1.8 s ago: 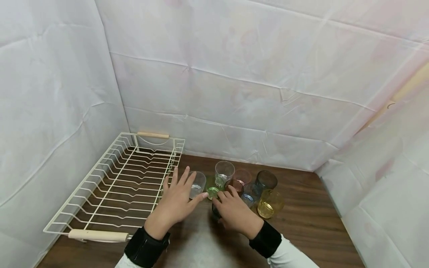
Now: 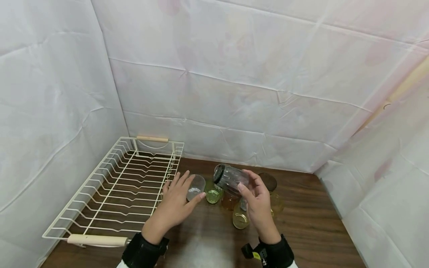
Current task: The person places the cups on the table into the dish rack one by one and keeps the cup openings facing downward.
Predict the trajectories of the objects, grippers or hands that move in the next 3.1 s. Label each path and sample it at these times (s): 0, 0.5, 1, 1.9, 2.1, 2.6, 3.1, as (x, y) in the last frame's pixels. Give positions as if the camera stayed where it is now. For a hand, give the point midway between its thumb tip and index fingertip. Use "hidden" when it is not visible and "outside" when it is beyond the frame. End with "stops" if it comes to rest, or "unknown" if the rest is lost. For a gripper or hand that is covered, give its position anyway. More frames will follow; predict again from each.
smoky gray glass: (231, 179) (239, 179) (234, 182) (224, 186) (223, 187) (222, 188) (211, 182)
left hand: (198, 185) (197, 181) (200, 184) (225, 180) (226, 180) (225, 182) (213, 176)
right hand: (240, 179) (246, 176) (243, 179) (233, 186) (232, 189) (230, 188) (226, 186)

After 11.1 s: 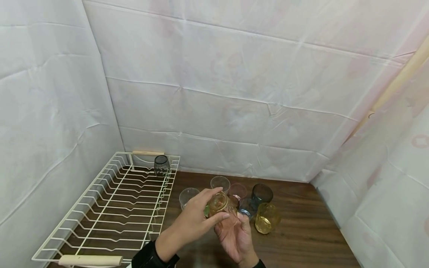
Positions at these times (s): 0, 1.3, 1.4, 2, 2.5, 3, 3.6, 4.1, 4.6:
small yellow glass: (221, 206) (171, 179) (168, 177) (155, 175) (156, 177) stops
left hand: (225, 202) (173, 174) (168, 173) (153, 169) (153, 173) (157, 173) stops
right hand: (228, 210) (266, 203) (273, 204) (285, 212) (279, 214) (284, 213) (282, 213) (281, 215) (277, 214)

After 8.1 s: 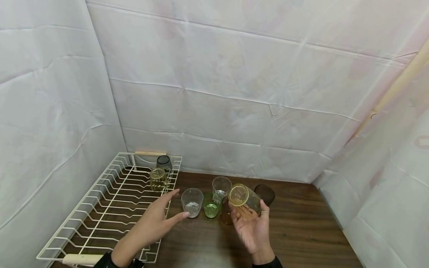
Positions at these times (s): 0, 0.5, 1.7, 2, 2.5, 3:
large yellow glass: (245, 200) (244, 199) (236, 203) (231, 205) (222, 204) (198, 199)
left hand: (181, 202) (185, 203) (224, 199) (230, 200) (221, 200) (198, 195)
right hand: (251, 197) (251, 197) (241, 203) (237, 206) (228, 205) (226, 211)

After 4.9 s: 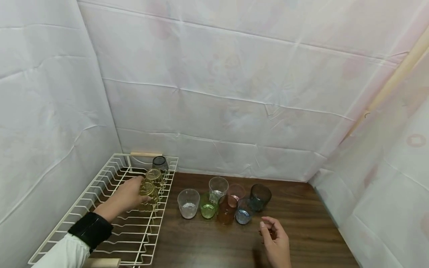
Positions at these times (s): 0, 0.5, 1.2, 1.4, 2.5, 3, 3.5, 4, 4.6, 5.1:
orange-brown glass: (226, 211) (226, 211) (226, 211) (226, 211) (226, 211) (225, 210) (225, 210) (222, 212) (234, 199) (237, 199)
left hand: (142, 190) (144, 189) (146, 187) (145, 187) (171, 215) (181, 219) stops
right hand: (261, 222) (261, 225) (257, 222) (253, 218) (220, 208) (221, 207) (221, 207) (226, 206) (242, 202) (243, 202)

